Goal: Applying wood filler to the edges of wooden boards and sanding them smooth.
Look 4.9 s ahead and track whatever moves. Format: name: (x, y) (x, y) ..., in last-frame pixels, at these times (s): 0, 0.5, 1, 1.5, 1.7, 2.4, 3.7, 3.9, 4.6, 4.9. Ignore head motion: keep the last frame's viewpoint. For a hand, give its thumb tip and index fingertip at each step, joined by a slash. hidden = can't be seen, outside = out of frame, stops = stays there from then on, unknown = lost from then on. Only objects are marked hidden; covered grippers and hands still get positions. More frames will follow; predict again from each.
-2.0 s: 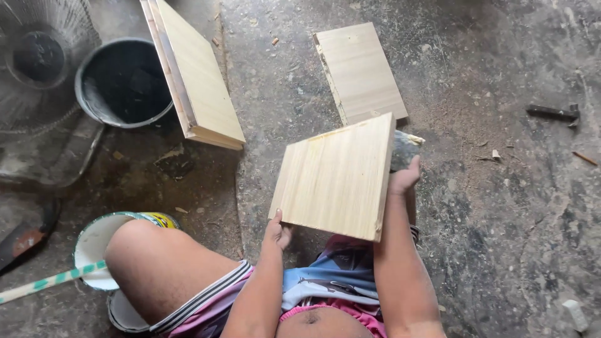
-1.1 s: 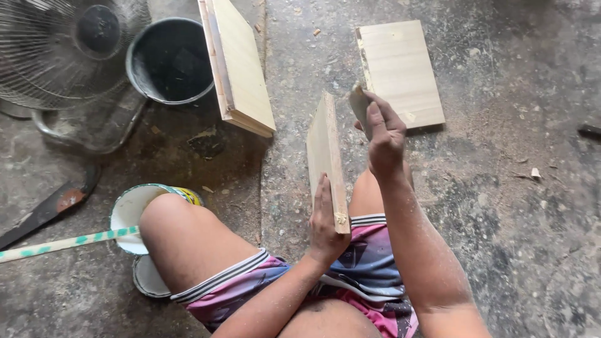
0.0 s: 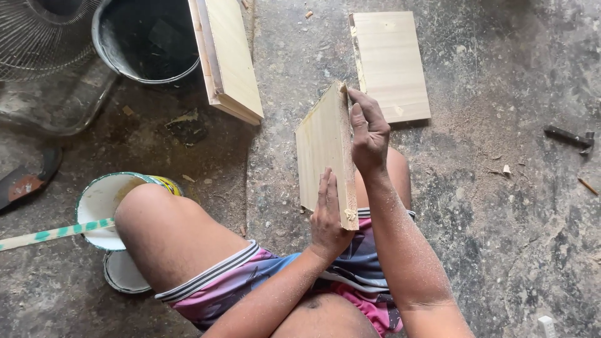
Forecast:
metal putty scraper blade: (349, 105) (359, 113) (347, 132) (348, 131) (351, 133) (349, 97) (350, 91) (349, 109) (347, 112) (356, 114)
left hand: (351, 209)/(334, 172) (353, 208)/(332, 175) (350, 231)/(332, 197) (354, 243)/(312, 194) (341, 202)/(315, 168) (359, 207)/(333, 175) (362, 206)/(334, 175) (364, 208)/(332, 175) stops
right hand: (356, 105)/(347, 91) (363, 121)/(358, 109) (341, 137)/(351, 114) (342, 135)/(350, 111) (346, 136)/(344, 117) (355, 98)/(355, 100) (358, 89)/(359, 93) (351, 108)/(353, 115) (356, 114)/(344, 96) (350, 135)/(341, 119)

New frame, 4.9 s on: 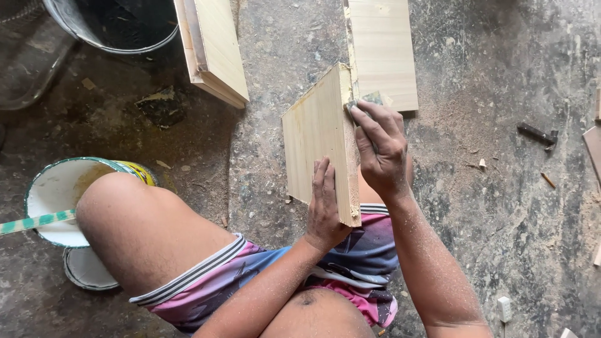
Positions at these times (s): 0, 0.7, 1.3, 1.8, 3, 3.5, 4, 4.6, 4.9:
metal putty scraper blade: (367, 104) (360, 82) (357, 144) (371, 154) (391, 151) (394, 200) (371, 197) (395, 178) (397, 206)
left hand: (357, 202)/(334, 164) (358, 204)/(333, 170) (366, 208)/(330, 170) (363, 208)/(330, 166) (363, 210)/(330, 168) (368, 211)/(327, 173) (361, 208)/(326, 168) (365, 209)/(321, 169) (366, 208)/(322, 172)
right hand: (359, 127)/(350, 109) (366, 85)/(361, 82) (362, 151)/(360, 147) (383, 166)/(368, 151) (370, 171)/(366, 171) (373, 232)/(365, 216) (369, 227)/(359, 208) (371, 197)/(366, 193) (367, 237)/(364, 221)

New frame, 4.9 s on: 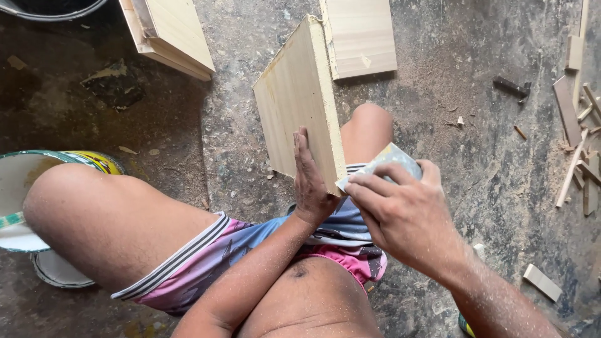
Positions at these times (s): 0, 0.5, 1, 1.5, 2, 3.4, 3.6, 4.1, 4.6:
light wooden board: (300, 106) (299, 107) (305, 127) (325, 118) (305, 117) (323, 107) (318, 108) (318, 107) (264, 78)
metal putty scraper blade: (383, 167) (386, 196) (389, 150) (484, 182) (355, 92) (335, 89) (333, 110) (335, 101) (367, 102)
left hand: (352, 173)/(303, 139) (337, 168)/(298, 140) (303, 173)/(227, 78) (302, 101)/(300, 74) (270, 128)/(269, 102) (293, 139)/(286, 116) (288, 135)/(281, 113) (285, 134)/(279, 105) (244, 24)/(234, 4)
right hand: (353, 203)/(349, 187) (364, 233)/(354, 219) (418, 152)/(406, 132) (507, 189)/(505, 175) (357, 102)/(352, 85) (339, 88)/(325, 85) (333, 107)/(320, 104) (335, 96)/(321, 93) (373, 105)/(368, 95)

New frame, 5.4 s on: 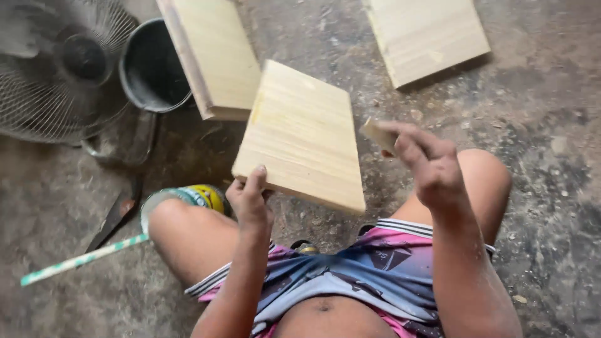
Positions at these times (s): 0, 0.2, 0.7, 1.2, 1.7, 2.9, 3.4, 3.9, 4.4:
light wooden board: (300, 136) (275, 151) (269, 141) (284, 141) (309, 144) (287, 137) (291, 136) (279, 134) (245, 171)
metal putty scraper blade: (380, 136) (322, 170) (297, 176) (305, 191) (321, 182) (445, 151) (462, 149) (362, 156) (410, 135)
left hand: (263, 166)/(257, 167) (253, 158)/(245, 162) (272, 168)/(247, 149) (275, 168)/(264, 161) (296, 169)/(285, 163) (261, 118)/(194, 127) (247, 113)/(255, 105) (246, 150)/(238, 140) (215, 201)/(208, 191)
right hand: (392, 138)/(376, 127) (332, 179)/(318, 169) (292, 195)/(288, 178) (299, 210)/(292, 198) (326, 181)/(314, 179) (469, 146)/(458, 130) (498, 144)/(481, 126) (372, 148)/(362, 138) (449, 123)/(430, 113)

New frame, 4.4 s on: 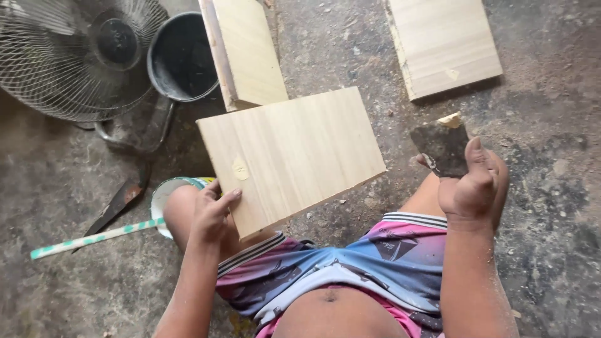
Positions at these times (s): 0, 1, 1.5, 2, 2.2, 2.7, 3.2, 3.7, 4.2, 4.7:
light wooden board: (289, 158) (452, 66) (462, 6) (417, 71) stops
metal putty scraper blade: (441, 147) (508, 187) (500, 186) (492, 186) (481, 171) (449, 160) (410, 156) (289, 187) (281, 170) (302, 168)
light wooden board: (249, 49) (249, 49) (249, 49) (249, 49) (252, 47) (265, 45) (250, 104) (270, 152) stops
left hand: (241, 191)/(235, 181) (415, 136)/(404, 131) (469, 53)/(466, 73) (278, 110)/(257, 99) (253, 105)/(227, 99) (276, 89)/(257, 89) (197, 100)/(200, 105) (236, 140)/(234, 136) (252, 145)/(236, 124) (251, 146)/(236, 125)
right hand: (481, 139)/(462, 129) (543, 193)/(509, 175) unknown

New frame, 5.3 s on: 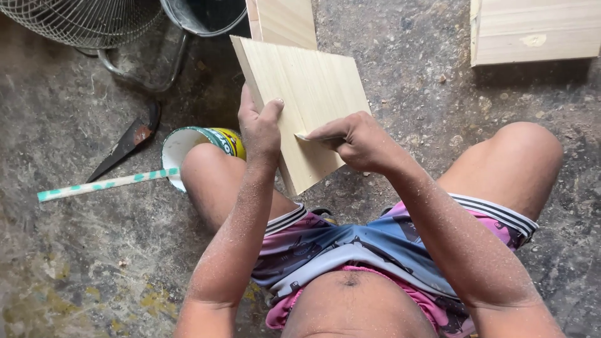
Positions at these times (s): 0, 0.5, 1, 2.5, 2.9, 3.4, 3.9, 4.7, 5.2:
metal putty scraper blade: (321, 141) (346, 163) (331, 174) (394, 115) (378, 109) (389, 121) (392, 123) (380, 133) (386, 136)
light wooden board: (302, 106) (305, 107) (306, 104) (318, 91) (315, 87) (321, 91) (320, 93) (314, 85) (316, 91)
left hand: (281, 101)/(260, 70) (283, 101)/(263, 70) (289, 98)/(269, 65) (296, 82)/(277, 47) (303, 76)/(284, 40) (305, 81)/(284, 42) (309, 83)/(287, 44) (304, 73)/(283, 36) (305, 79)/(284, 39)
right hand: (326, 144)/(306, 139) (366, 174)/(340, 162) (333, 196)/(318, 184) (399, 120)/(392, 108) (379, 119)/(376, 110) (392, 118)/(390, 111) (390, 123)/(390, 113) (386, 138)/(378, 130) (384, 134)/(384, 126)

